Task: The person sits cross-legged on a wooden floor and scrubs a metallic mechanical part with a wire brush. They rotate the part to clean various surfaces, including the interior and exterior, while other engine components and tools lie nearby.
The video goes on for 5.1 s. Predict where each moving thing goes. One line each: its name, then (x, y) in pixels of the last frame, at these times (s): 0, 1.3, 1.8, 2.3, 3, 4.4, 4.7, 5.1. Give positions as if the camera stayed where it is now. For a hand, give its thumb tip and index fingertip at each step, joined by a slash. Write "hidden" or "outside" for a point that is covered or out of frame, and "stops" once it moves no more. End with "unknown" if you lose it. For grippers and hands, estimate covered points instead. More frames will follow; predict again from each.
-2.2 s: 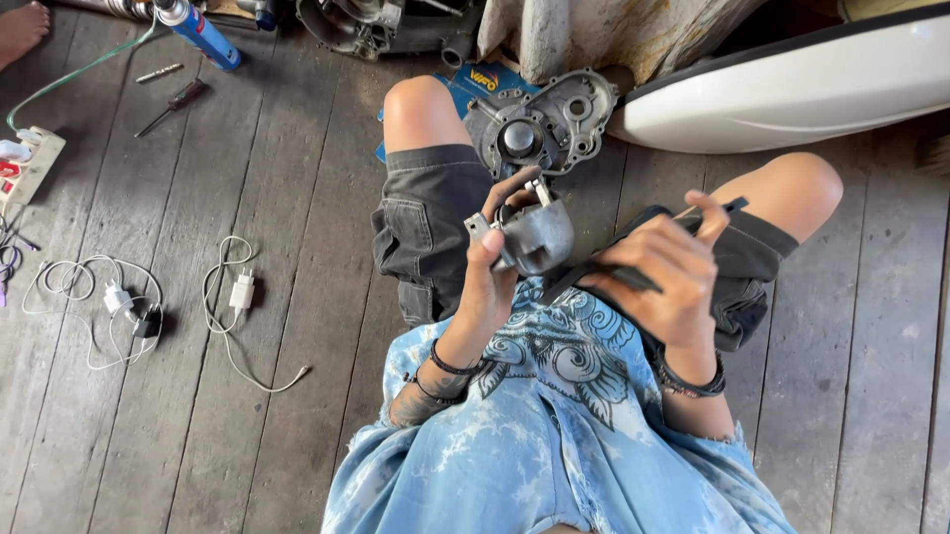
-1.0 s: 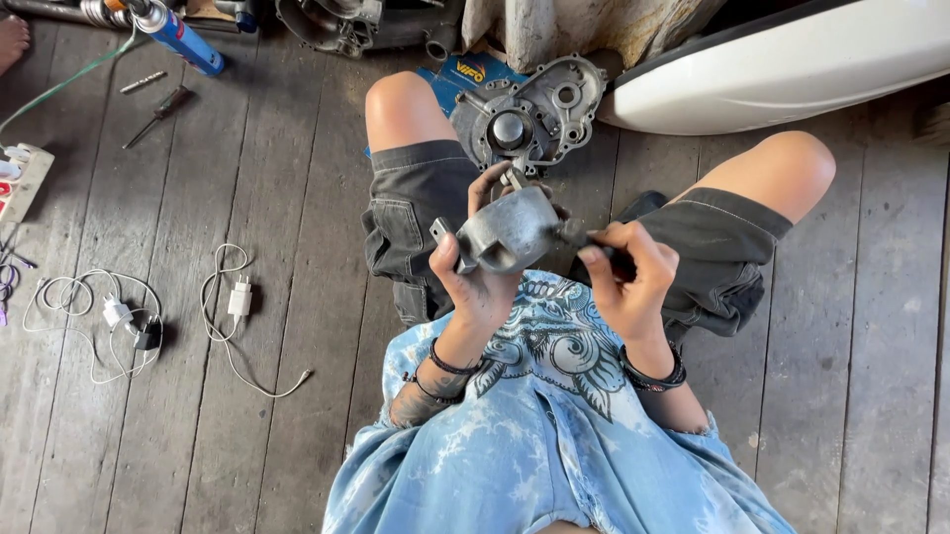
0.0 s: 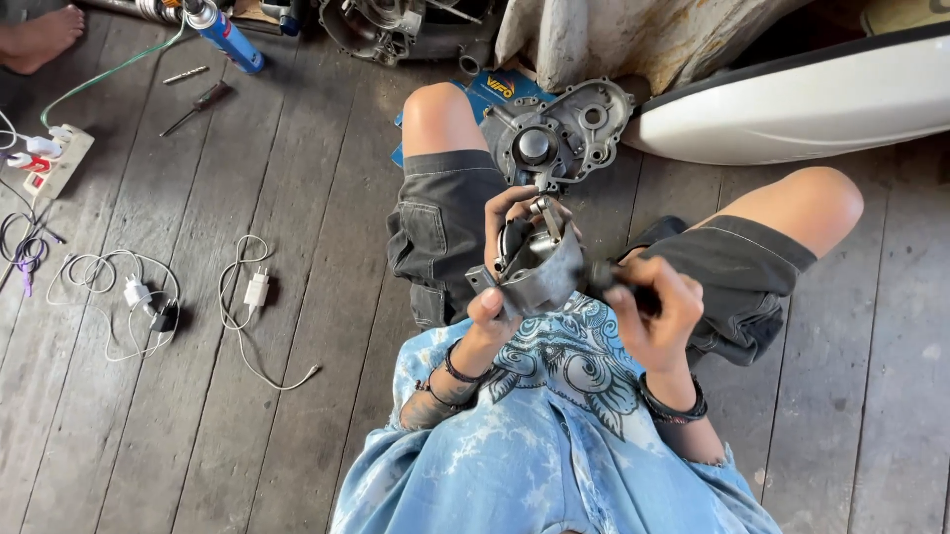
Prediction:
gray metal gear selector housing: (534, 267) (554, 277) (531, 240) (554, 239) (572, 250) (614, 292) (628, 333) (617, 336)
black wire brush: (631, 288) (645, 284) (627, 292) (641, 345) (655, 358) (700, 310) (703, 327) (689, 319)
left hand: (490, 306)/(529, 190) (526, 340)/(556, 198) (553, 318)/(490, 180) (520, 281)/(541, 186) (532, 241)/(571, 209) (544, 252)/(575, 231) (592, 354)/(597, 307) (581, 366)/(566, 317)
right hand: (608, 284)/(613, 284) (625, 276)/(631, 276) (606, 282)/(619, 287) (626, 361)/(628, 317) (668, 368)/(619, 334) (645, 360)/(685, 331) (697, 379)/(665, 313) (683, 379)/(653, 318)

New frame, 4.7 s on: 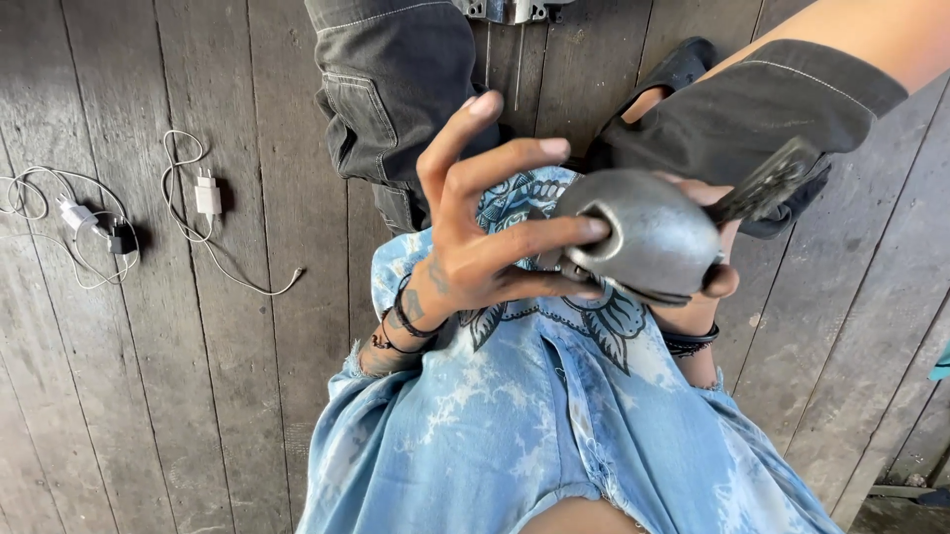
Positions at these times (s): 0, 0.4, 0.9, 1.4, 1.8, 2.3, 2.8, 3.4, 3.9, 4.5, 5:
gray metal gear selector housing: (638, 234) (624, 245) (619, 248) (603, 226) (625, 212) (651, 187) (656, 194) (622, 193) (625, 191) (633, 189) (621, 170)
black wire brush: (735, 205) (721, 203) (706, 214) (770, 228) (771, 229) (782, 186) (798, 203) (757, 203) (760, 210) (785, 184) (750, 173)
left hand: (589, 295)/(597, 226) (574, 315)/(552, 243) (561, 290)/(592, 228) (575, 272)/(560, 171) (596, 293)/(563, 179) (610, 255)/(589, 167) (622, 247)/(592, 84) (590, 233)/(573, 121) (573, 234)/(570, 121) (569, 189)/(581, 110) (539, 177)/(558, 89)
right hand: (719, 272)/(686, 187) (705, 283)/(671, 201) (661, 266)/(636, 212) (708, 221)/(665, 170) (723, 256)/(694, 165) (685, 257)/(744, 169) (762, 231)/(746, 160) (706, 247)/(695, 154) (668, 266)/(711, 152) (762, 217)/(768, 194) (599, 257)/(686, 129)

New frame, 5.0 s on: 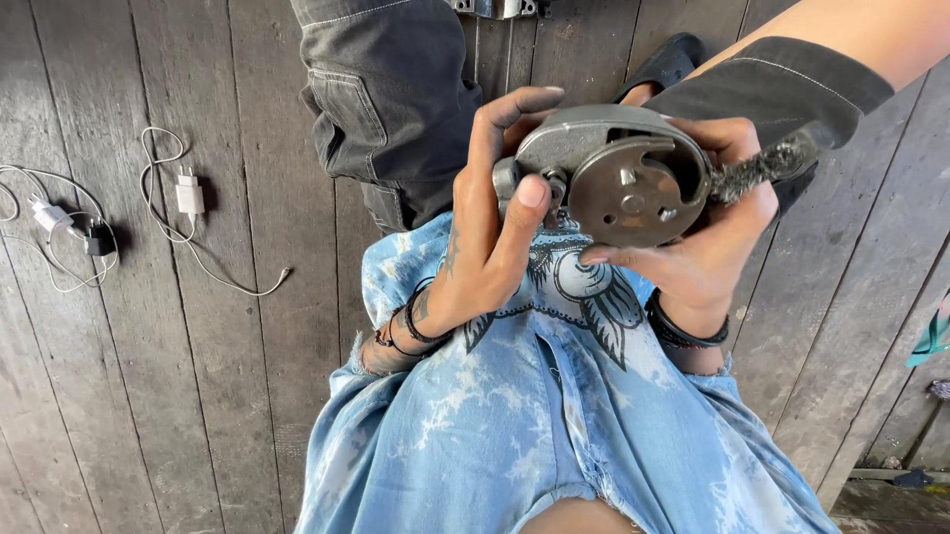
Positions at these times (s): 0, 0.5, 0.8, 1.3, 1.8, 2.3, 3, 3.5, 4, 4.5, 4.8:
gray metal gear selector housing: (612, 175) (619, 187) (621, 195) (605, 181) (613, 192) (635, 186) (623, 195) (621, 183) (619, 190) (614, 191) (621, 196)
black wire brush: (738, 178) (747, 220) (757, 221) (703, 235) (731, 247) (744, 243) (761, 246) (715, 252) (749, 251) (727, 256) (745, 270)
left hand: (531, 185)/(548, 94) (526, 192)/(552, 97) (536, 197)/(562, 98) (526, 192)/(543, 104) (537, 193)/(558, 107) (576, 229)/(587, 118) (575, 226)/(588, 118) (580, 223)/(589, 117) (583, 225)/(591, 121) stops
right hand: (590, 261)/(674, 134) (603, 266)/(692, 144) (725, 276)/(698, 142) (621, 298)/(676, 124) (617, 278)/(680, 139) (671, 259)/(686, 165) (682, 263)/(685, 154) (641, 277)/(686, 132) (681, 255)/(682, 141) (665, 256)/(677, 134) (665, 259)/(690, 134)

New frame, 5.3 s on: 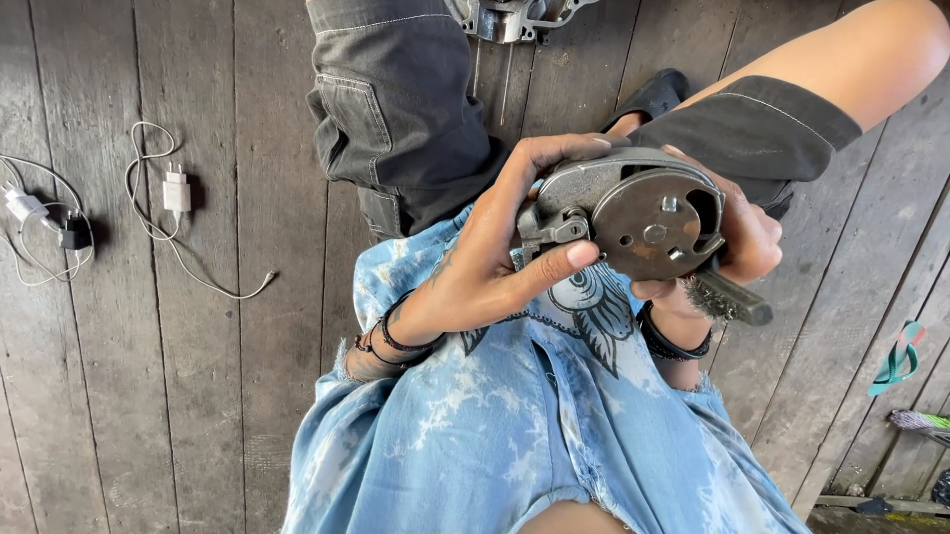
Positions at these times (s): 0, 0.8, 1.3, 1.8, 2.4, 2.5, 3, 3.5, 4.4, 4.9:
gray metal gear selector housing: (626, 212) (627, 240) (621, 248) (616, 247) (623, 228) (629, 231) (634, 241) (636, 242) (638, 201) (600, 190)
black wire brush: (712, 288) (773, 284) (736, 321) (728, 327) (728, 327) (742, 326) (770, 328) (782, 311) (736, 266) (697, 248)
left hand: (593, 247)/(599, 151) (595, 254)/(616, 169) (583, 244)/(612, 167) (582, 235)/(616, 173) (588, 229)/(602, 154) (598, 245)/(604, 158) (605, 255)/(612, 169) (617, 336)/(612, 166) (617, 289)/(595, 165) (602, 248)/(585, 122)
right hand: (641, 294)/(710, 185) (672, 326)/(693, 212) (637, 348)/(705, 234) (626, 344)/(690, 246) (626, 301)/(712, 229) (637, 308)/(713, 236) (629, 308)/(716, 243) (647, 312)/(715, 239) (714, 308)/(690, 146) (654, 279)/(649, 131)

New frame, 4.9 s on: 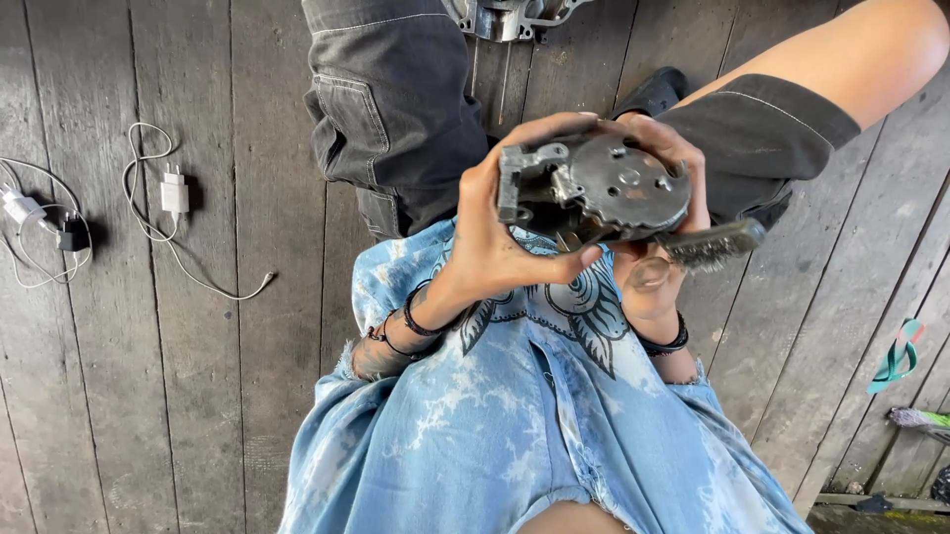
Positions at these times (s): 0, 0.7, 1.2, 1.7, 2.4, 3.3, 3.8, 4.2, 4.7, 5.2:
gray metal gear selector housing: (597, 188) (604, 182) (584, 162) (575, 171) (572, 185) (567, 211) (579, 189) (588, 207) (586, 192) (585, 195)
black wire brush: (695, 246) (725, 226) (713, 206) (801, 165) (769, 131) (855, 116) (830, 31) outside (794, 66) (766, 77)
left hand: (598, 247)/(581, 119) (586, 234)/(590, 123) (576, 231)/(572, 91) (597, 261)/(572, 85) (585, 263)/(574, 93) (578, 297)/(584, 114) (601, 276)/(591, 83) (601, 293)/(608, 106) (609, 275)/(595, 89) (613, 277)/(599, 93)
right hand: (651, 278)/(646, 128) (679, 269)/(720, 110) (668, 205)/(699, 182) (643, 195)/(718, 154) (641, 199)/(690, 147) (676, 194)/(761, 141) (676, 157)/(746, 76) (718, 99)/(809, 24) (685, 166)/(742, 89) (670, 183)/(714, 97)

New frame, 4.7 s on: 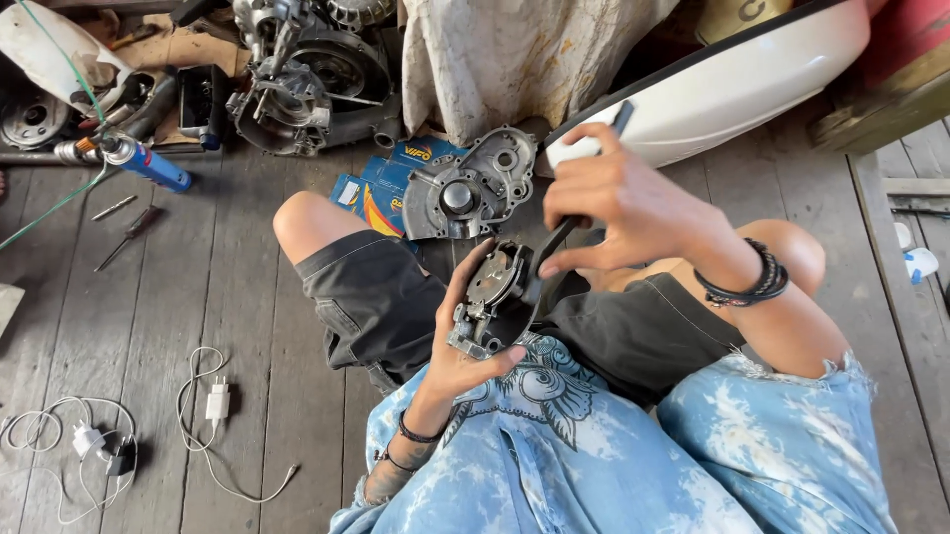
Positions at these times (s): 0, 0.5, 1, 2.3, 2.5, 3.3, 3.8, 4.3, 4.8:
gray metal gear selector housing: (494, 298) (495, 300) (496, 302) (501, 301) (497, 300) (486, 296) (483, 293) (466, 275) (472, 279)
black wire brush: (576, 211) (568, 219) (564, 222) (571, 218) (591, 193) (574, 208) (579, 202) (583, 195) (591, 196)
left hand: (521, 345)/(486, 244) (524, 346)/(489, 245) (521, 347)/(491, 248) (527, 346)/(497, 246) (522, 346)/(491, 244) (518, 344)/(473, 239) (517, 337)/(464, 234) (511, 309)/(426, 237) (518, 311)/(430, 238)
right hand: (544, 270)/(561, 227) (540, 281)/(554, 234) (537, 288)/(552, 240) (538, 299)/(559, 242) (545, 274)/(570, 221) (537, 282)/(564, 234) (534, 267)/(565, 218) (505, 257)/(548, 215) (512, 248)/(556, 211)

